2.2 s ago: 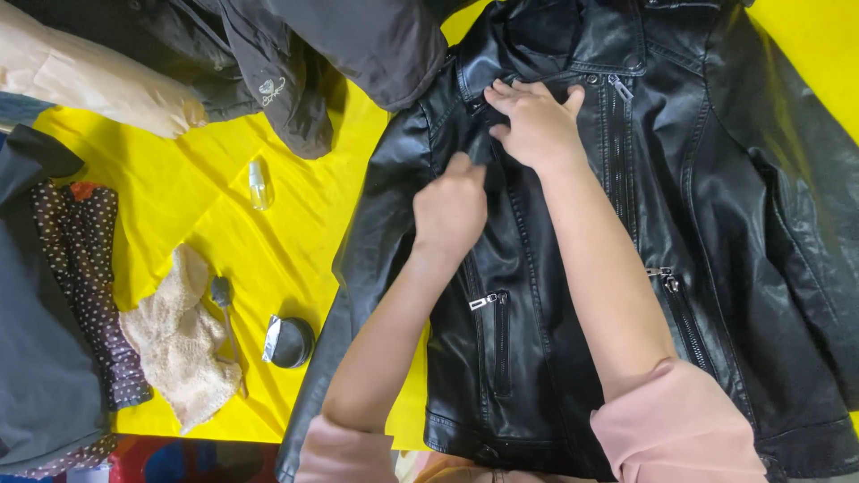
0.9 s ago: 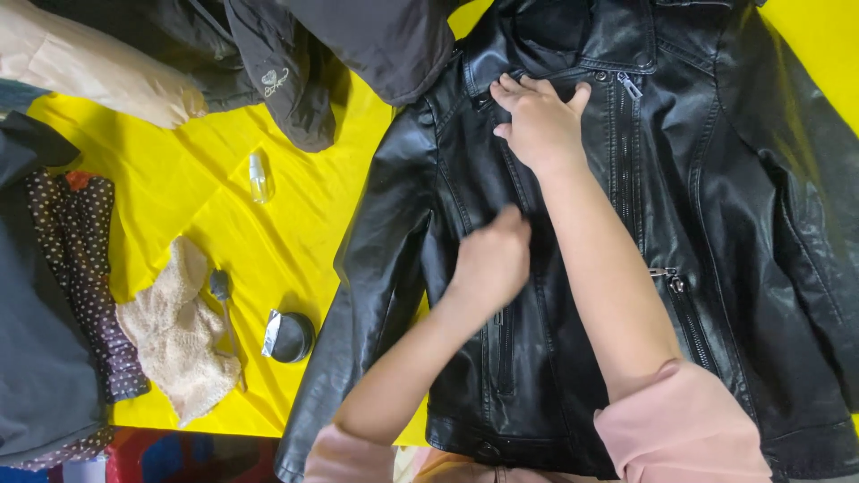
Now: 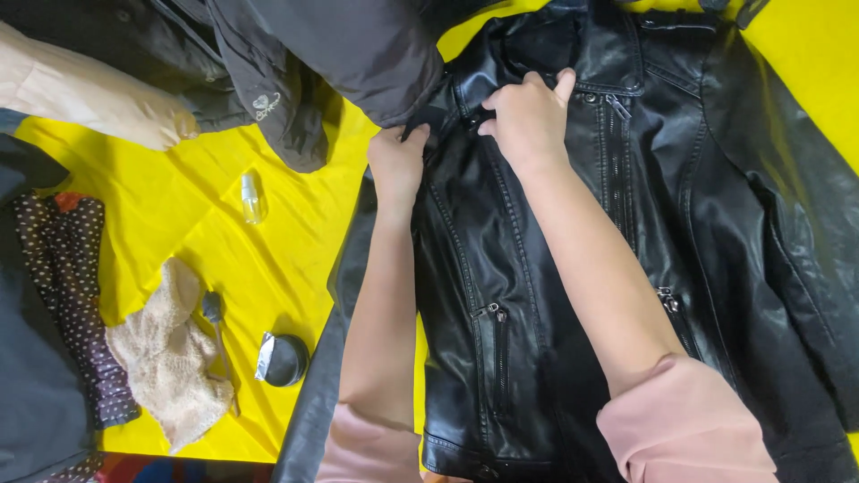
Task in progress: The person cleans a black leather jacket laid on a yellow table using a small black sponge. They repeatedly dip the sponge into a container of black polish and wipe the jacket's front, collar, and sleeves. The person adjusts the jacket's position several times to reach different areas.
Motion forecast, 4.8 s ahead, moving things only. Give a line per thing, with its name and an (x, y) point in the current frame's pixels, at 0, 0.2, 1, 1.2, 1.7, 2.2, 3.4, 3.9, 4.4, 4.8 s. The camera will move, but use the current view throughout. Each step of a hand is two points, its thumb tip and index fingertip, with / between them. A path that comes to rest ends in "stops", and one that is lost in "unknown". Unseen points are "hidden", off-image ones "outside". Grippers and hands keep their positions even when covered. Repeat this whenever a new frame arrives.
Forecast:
small black sponge: (420, 125) (421, 122) (504, 223) (509, 321) (441, 338) (428, 406) (362, 413) (255, 392) (240, 392) (306, 432)
left hand: (424, 122)/(422, 130) (426, 118)/(420, 118) (506, 252)/(508, 259) (515, 345)/(515, 358) (442, 359)/(454, 341) (422, 422)/(424, 397) (353, 434)/(357, 407) (259, 405)/(254, 389) (246, 405)/(248, 387) (305, 437)/(310, 439)
right hand: (483, 125)/(484, 106) (475, 107)/(488, 114) (474, 131)/(484, 102) (486, 162)/(484, 101) (528, 315)/(520, 273) (484, 336)/(491, 325) (493, 366)/(490, 317) (317, 436)/(285, 390) (275, 408)/(234, 361) (462, 454)/(454, 434)

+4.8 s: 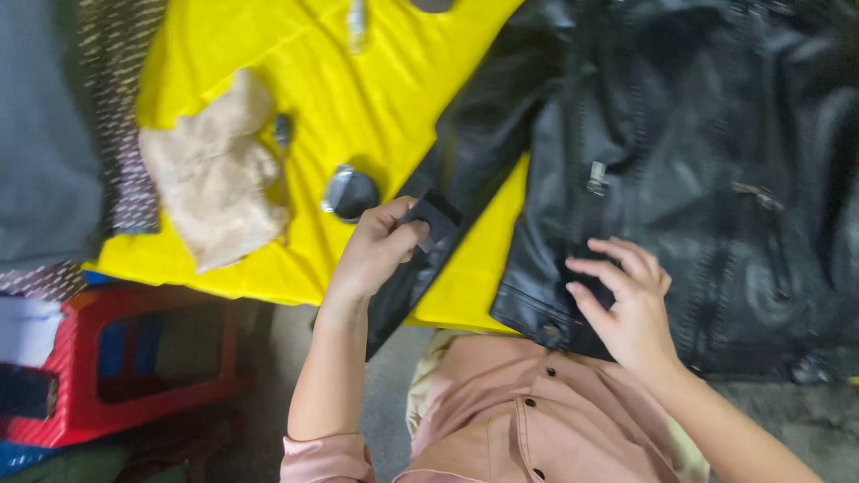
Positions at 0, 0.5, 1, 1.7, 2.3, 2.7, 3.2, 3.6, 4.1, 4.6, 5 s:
small black sponge: (434, 220) (603, 187) (603, 186) (634, 273) (636, 314) (645, 266) (641, 259) (634, 297) (557, 277) (586, 265) (665, 320)
left hand: (431, 226)/(436, 228) (591, 212)/(600, 200) (595, 211)/(600, 204) (628, 277)/(625, 286) (628, 311)/(625, 319) (643, 285)/(648, 277) (642, 276)/(649, 267) (639, 309)/(647, 306) (564, 284)/(571, 277) (583, 274)/(596, 265) (649, 322)/(663, 316)
right hand: (569, 288)/(566, 266) (587, 331)/(592, 288) (588, 330)/(592, 289) (609, 328)/(667, 297) (641, 333)/(707, 304) (704, 345)/(737, 307) (749, 363)/(737, 307) (741, 362)/(734, 305) (717, 351)/(728, 302) (712, 352)/(722, 301) (730, 363)/(724, 301)

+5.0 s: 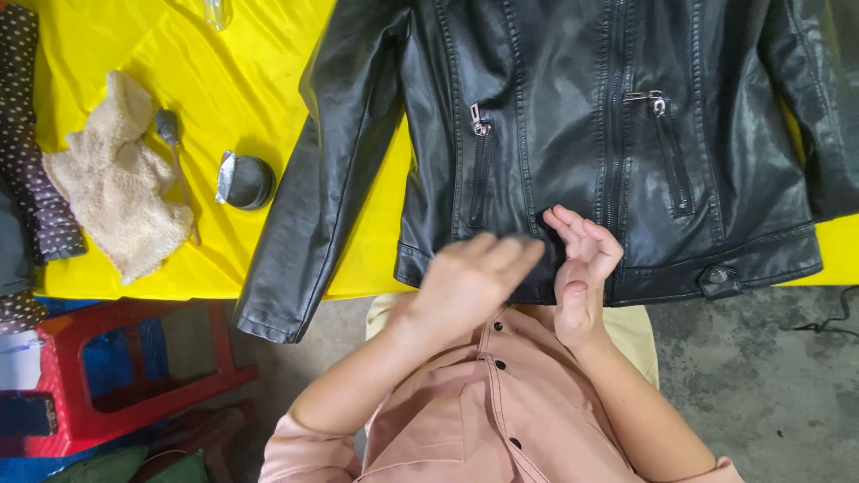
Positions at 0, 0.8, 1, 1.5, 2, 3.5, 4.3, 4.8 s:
small black sponge: (526, 255) (516, 243) (494, 196) (516, 176) (520, 288) (215, 178) (402, 237) (510, 268)
left hand: (510, 260)/(525, 251) (523, 244)/(520, 250) (506, 209)/(503, 217) (509, 182)/(514, 178) (508, 294)/(506, 298) (217, 196)/(222, 191) (395, 247)/(400, 229) (507, 276)/(529, 270)
right hand: (581, 289)/(584, 224) (587, 289)/(588, 226) (587, 290)/(587, 227) (590, 293)/(589, 229) (588, 294)/(589, 230) (240, 209)/(185, 144) (546, 293)/(550, 287) (526, 289)/(555, 256)

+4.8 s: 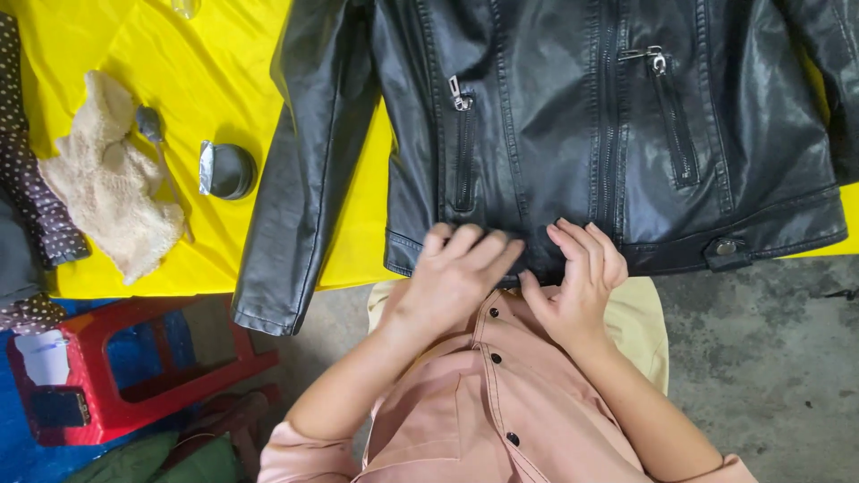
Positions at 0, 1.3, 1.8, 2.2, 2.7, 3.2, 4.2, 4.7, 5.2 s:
small black sponge: (499, 246) (503, 166) (446, 218) (415, 244) (438, 218) (493, 219) (447, 283) (152, 226) (201, 185)
left hand: (497, 254)/(519, 246) (507, 177)/(503, 185) (463, 244)/(462, 230) (419, 250)/(427, 243) (444, 225)/(457, 214) (494, 216)/(500, 210) (456, 293)/(457, 273) (160, 245)/(145, 221) (210, 206)/(208, 184)
right hand: (523, 266)/(551, 230) (524, 270)/(554, 229) (523, 268)/(553, 230) (521, 269)/(551, 230) (519, 267)/(546, 228) (520, 267)/(552, 226) (541, 283)/(556, 236) (523, 291)/(543, 242) (513, 286)/(537, 243)

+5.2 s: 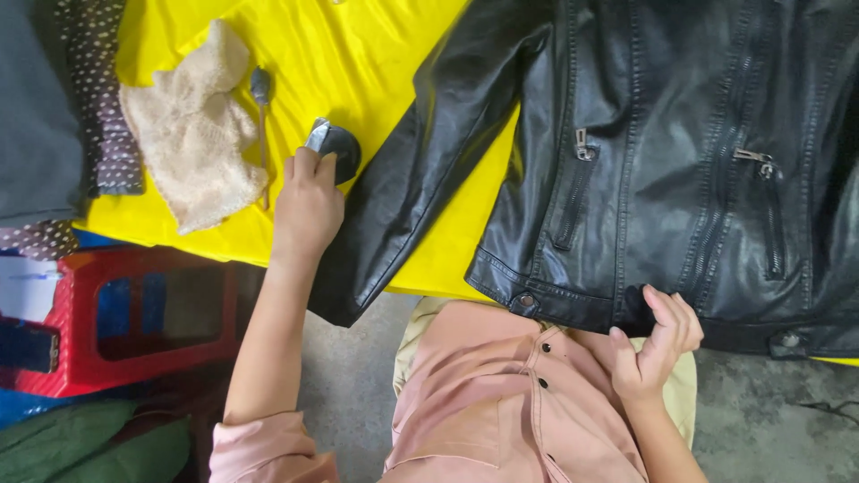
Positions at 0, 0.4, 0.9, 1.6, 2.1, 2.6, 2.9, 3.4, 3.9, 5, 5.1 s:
small black sponge: (326, 156) (338, 163) (295, 150) (308, 158) (488, 256) (592, 294) (569, 270) (568, 290) (551, 263) (490, 295) (446, 277)
black leather jacket: (718, 114) (718, 114) (718, 114) (691, 105) (718, 98) (740, 110) (739, 110) (736, 111) (736, 107) (708, 105) (708, 101)
left hand: (328, 178)/(332, 156) (342, 175)/(334, 154) (292, 154)/(298, 155) (302, 167)/(315, 163) (484, 273)/(483, 248) (591, 308)/(599, 290) (575, 289)/(582, 276) (574, 315)/(582, 300) (556, 278)/(566, 262) (485, 300)/(485, 294) (430, 285)/(446, 267)
right hand: (620, 329)/(648, 294) (625, 331)/(652, 294) (621, 139)/(611, 108) (533, 25)/outside (653, 267)/(654, 259) (627, 304)/(628, 306) (626, 302)/(627, 305) (624, 300)/(625, 305) (625, 300)/(628, 305) (617, 304)/(616, 309) (616, 304)/(614, 309)

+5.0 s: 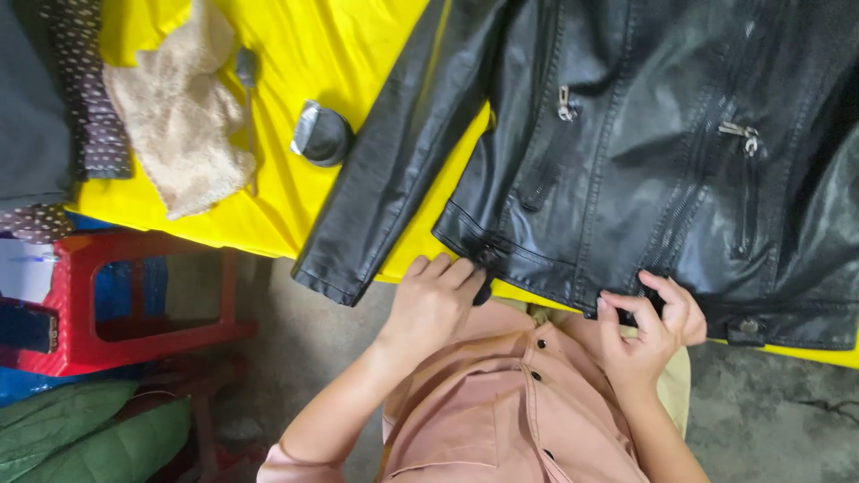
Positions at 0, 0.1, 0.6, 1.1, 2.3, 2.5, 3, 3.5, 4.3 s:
small black sponge: (476, 286) (430, 268) (311, 141) (315, 151) (481, 259) (467, 233) (444, 215) (481, 252) (473, 236)
left hand: (471, 292)/(471, 285) (413, 275)/(430, 257) (309, 156)/(312, 134) (321, 162)/(317, 137) (470, 262)/(487, 251) (472, 246)/(484, 241) (449, 231)/(464, 219) (467, 263)/(486, 248) (461, 235)/(475, 222)

